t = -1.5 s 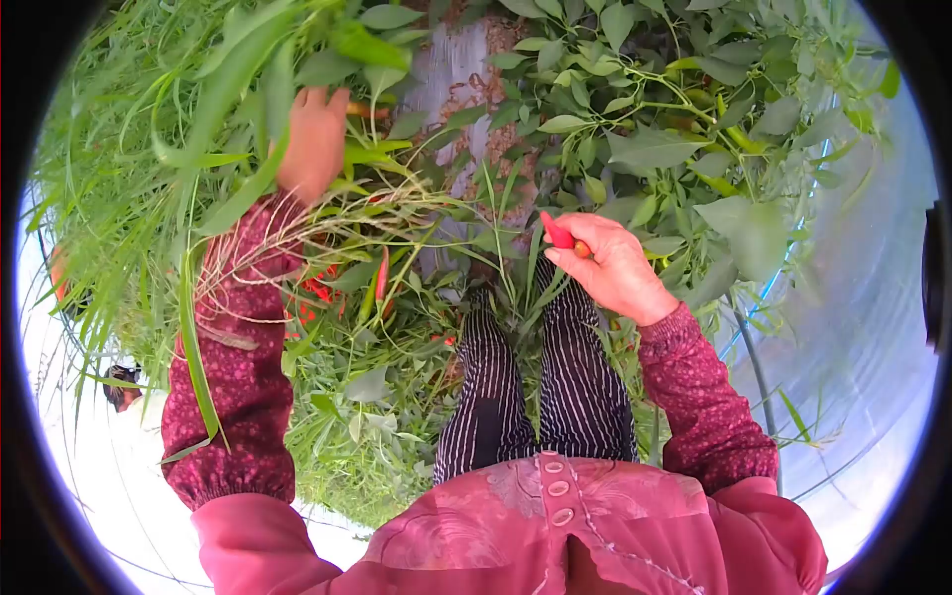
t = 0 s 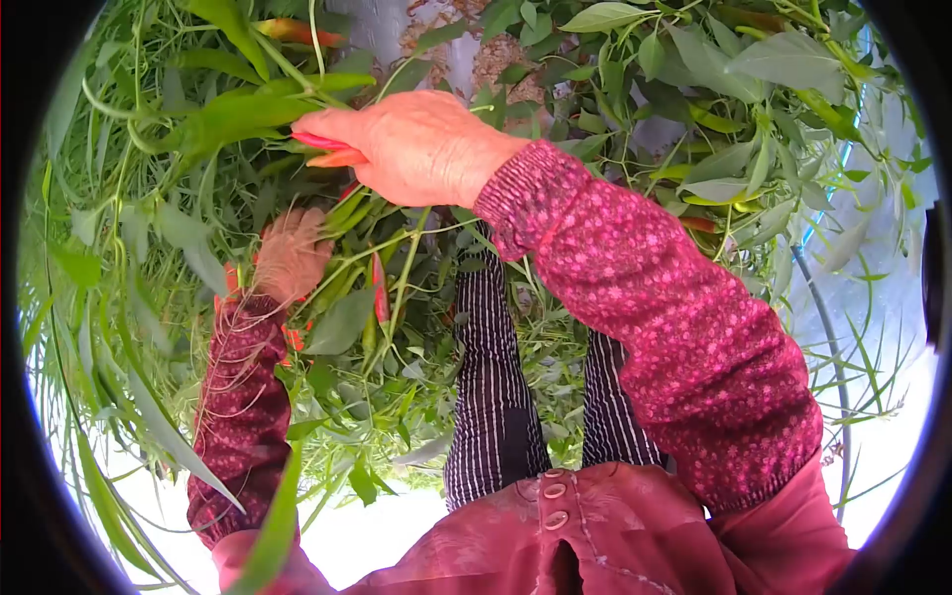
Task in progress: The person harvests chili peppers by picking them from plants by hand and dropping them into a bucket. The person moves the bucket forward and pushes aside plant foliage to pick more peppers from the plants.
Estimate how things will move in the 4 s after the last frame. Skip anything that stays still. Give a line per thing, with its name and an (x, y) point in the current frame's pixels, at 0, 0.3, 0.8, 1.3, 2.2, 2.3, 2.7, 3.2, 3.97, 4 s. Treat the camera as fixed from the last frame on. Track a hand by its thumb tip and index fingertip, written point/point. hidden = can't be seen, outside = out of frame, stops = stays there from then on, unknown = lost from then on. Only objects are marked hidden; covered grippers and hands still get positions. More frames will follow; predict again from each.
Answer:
bunch of red and orange chili peppers: (330, 150) (328, 175) (405, 287) (414, 248) (422, 236) (422, 238) (421, 227) (449, 199) hidden hidden
left hand: (325, 243)/(318, 206) (323, 213)/(314, 191) (324, 147)/(310, 139) (319, 136)/(305, 130) (283, 151)/(271, 149) (279, 152)/(268, 149) (268, 192)/(256, 190) (443, 176)/(417, 189) outside outside
right hand: (367, 158)/(314, 125) (364, 190)/(313, 158) (419, 308)/(403, 260) (426, 268)/(425, 240) (423, 256)/(416, 222) (423, 258)/(416, 223) (410, 250)/(402, 226) (424, 231)/(410, 187) unknown

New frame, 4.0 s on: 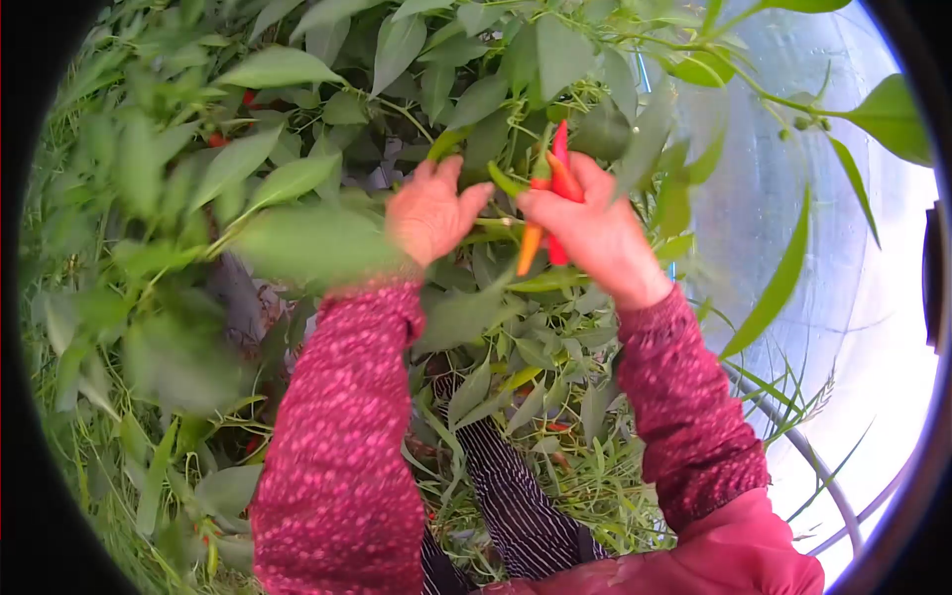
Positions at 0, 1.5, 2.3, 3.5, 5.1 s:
bunch of red and orange chili peppers: (550, 198) (524, 351) (467, 368) (501, 364) (447, 347)
left hand: (481, 193)/(453, 165) (465, 148)/(462, 139) (501, 154)/(505, 138) (515, 151)/(501, 158) (553, 190)/(551, 191)
right hand: (527, 210)/(536, 204) (517, 359)/(529, 347) (469, 373)/(468, 364) (501, 371)/(499, 363) (446, 373)/(447, 357)

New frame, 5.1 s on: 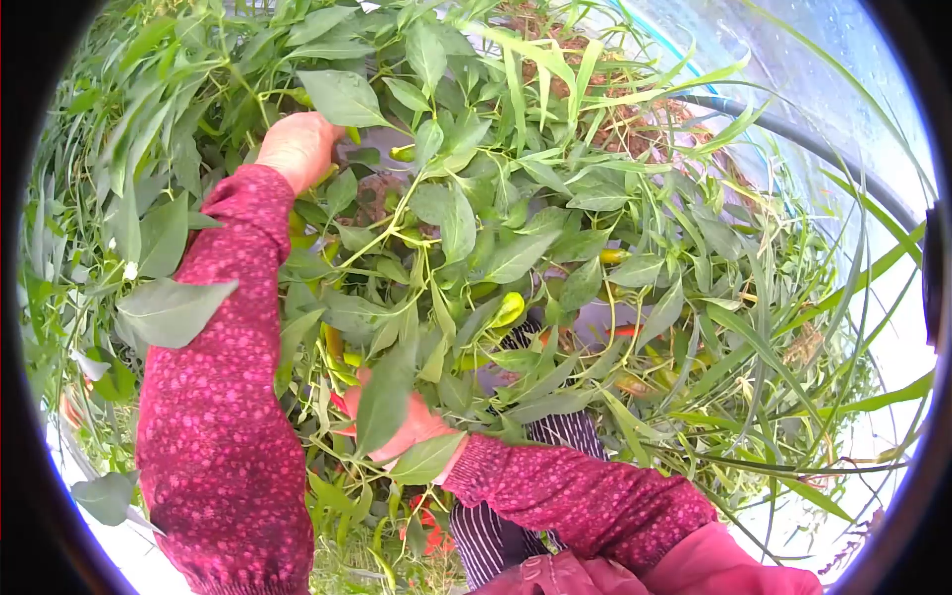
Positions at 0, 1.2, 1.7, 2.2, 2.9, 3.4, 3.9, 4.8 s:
orange plastic bucket: (427, 528) (427, 528) (427, 528) (427, 528) (427, 528) (427, 528) (427, 528) (491, 459)
bunch of red and orange chili peppers: (342, 406) (349, 399) (381, 367) (445, 357) (358, 460) outside outside hidden
left hand: (322, 148)/(333, 141) (327, 175)/(341, 171) (295, 298)/(304, 275) (268, 475)/(245, 459) (287, 517)/(272, 508) outside outside/(471, 594) (503, 507)/(500, 501)
right hand: (357, 427)/(347, 415) (368, 408)/(355, 397) (386, 377)/(374, 364) (416, 342)/(416, 332) (368, 477)/(357, 457) outside/(423, 593) outside (460, 574)/(457, 561)

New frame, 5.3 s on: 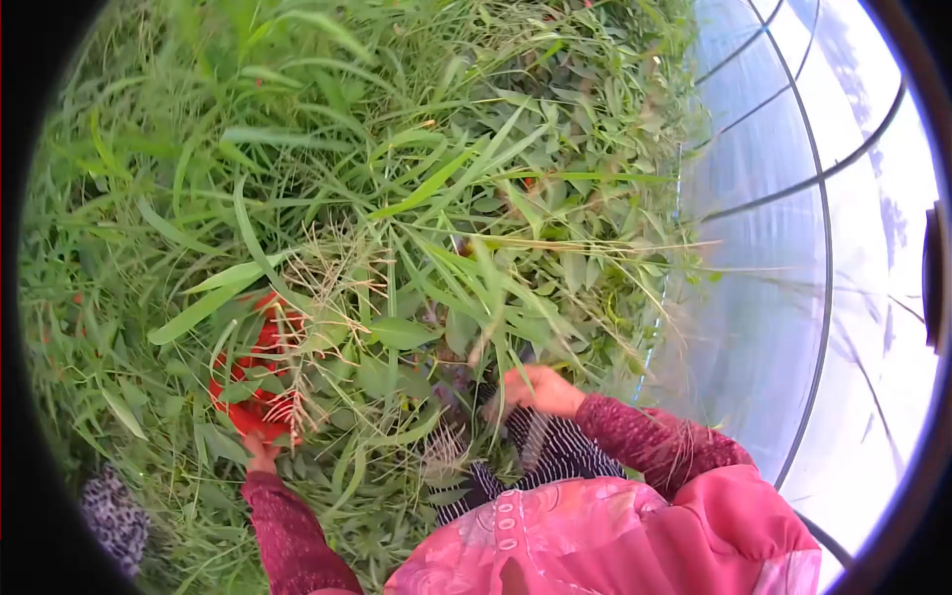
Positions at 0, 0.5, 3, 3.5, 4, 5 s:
orange plastic bucket: (262, 375) (235, 428) (374, 82) (366, 97) stops
left hand: (254, 435)/(255, 426) (237, 529)/(236, 507) (462, 132)/(437, 130) (517, 448)/(497, 445) (493, 446)/(481, 437) (500, 511)/(496, 495)
right hand: (508, 393)/(502, 385) (575, 252)/(594, 201) (578, 458)/(567, 453) (600, 495)/(579, 498) (577, 233)/(574, 228) (564, 245)/(559, 233)

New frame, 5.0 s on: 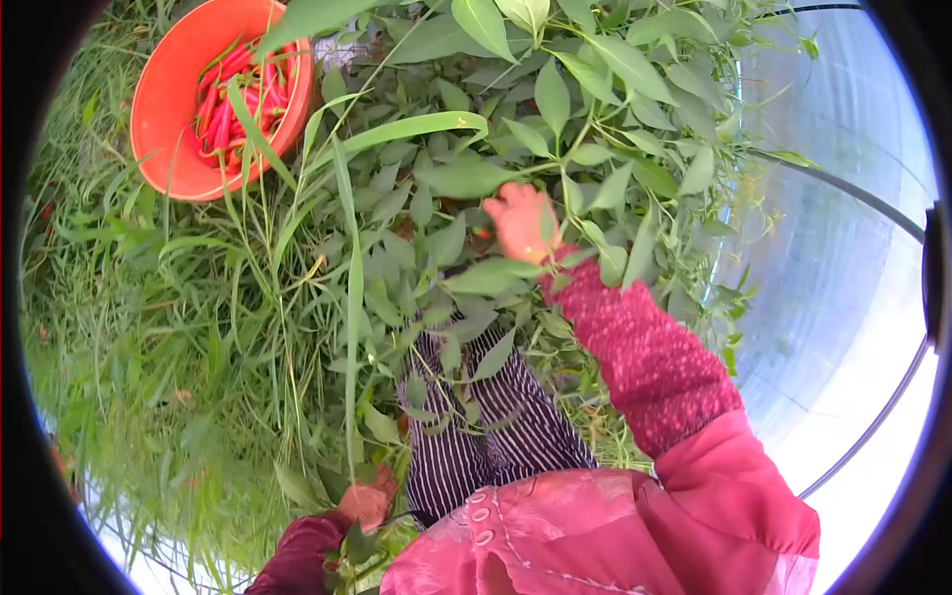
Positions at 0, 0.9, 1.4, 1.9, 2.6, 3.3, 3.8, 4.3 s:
curved red chili peppers: hidden hidden hidden (545, 257) (537, 313) (522, 335) (558, 147) (661, 135)
left hand: (381, 504)/(386, 488) (507, 200)/(506, 196) (512, 197)/(506, 198) (518, 211)/(519, 198) (513, 320)/(522, 304) (496, 219)/(498, 223) (515, 242)/(514, 242) (501, 192)/(500, 188)
right hand: (496, 220)/(494, 200) (524, 266)/(513, 239) (542, 186)/(541, 190) (579, 257)/(574, 256) (538, 296)/(531, 290) (529, 317)/(515, 300) (565, 106)/(558, 80) (663, 98)/(677, 66)

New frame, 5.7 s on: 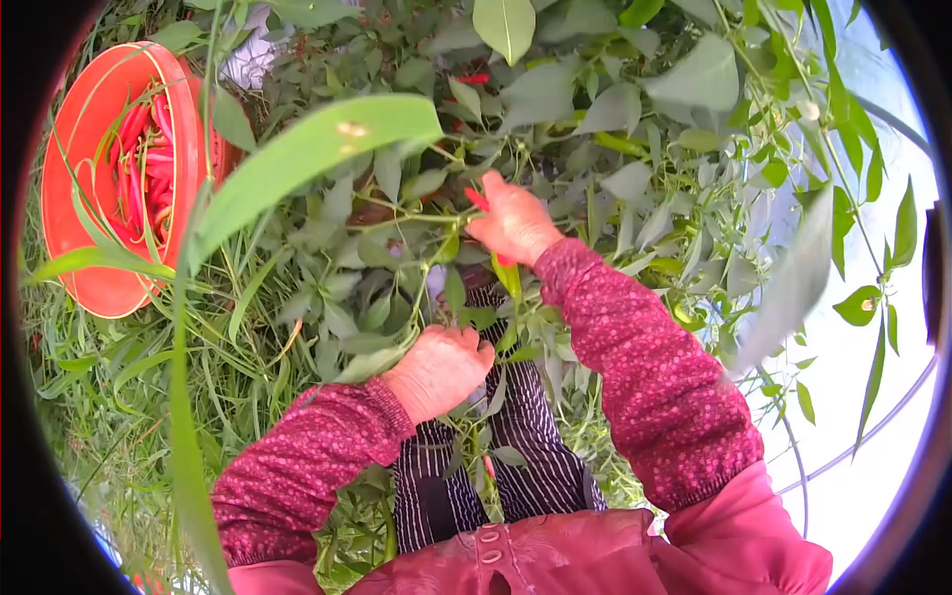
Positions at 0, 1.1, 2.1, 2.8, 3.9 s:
curved red chili peppers: (488, 223) (495, 272) (469, 266) hidden (500, 329)
handful of red chili peppers: hidden (342, 322) hidden hidden (377, 210)
left hand: (465, 366)/(470, 353) (406, 223)/(405, 209) (401, 295)/(389, 289) (472, 263)/(473, 246) (450, 190)/(447, 182)
right hand: (478, 229)/(481, 185) (490, 279)/(476, 258) (486, 312)/(457, 278) (488, 312)/(456, 279) (505, 305)/(479, 270)

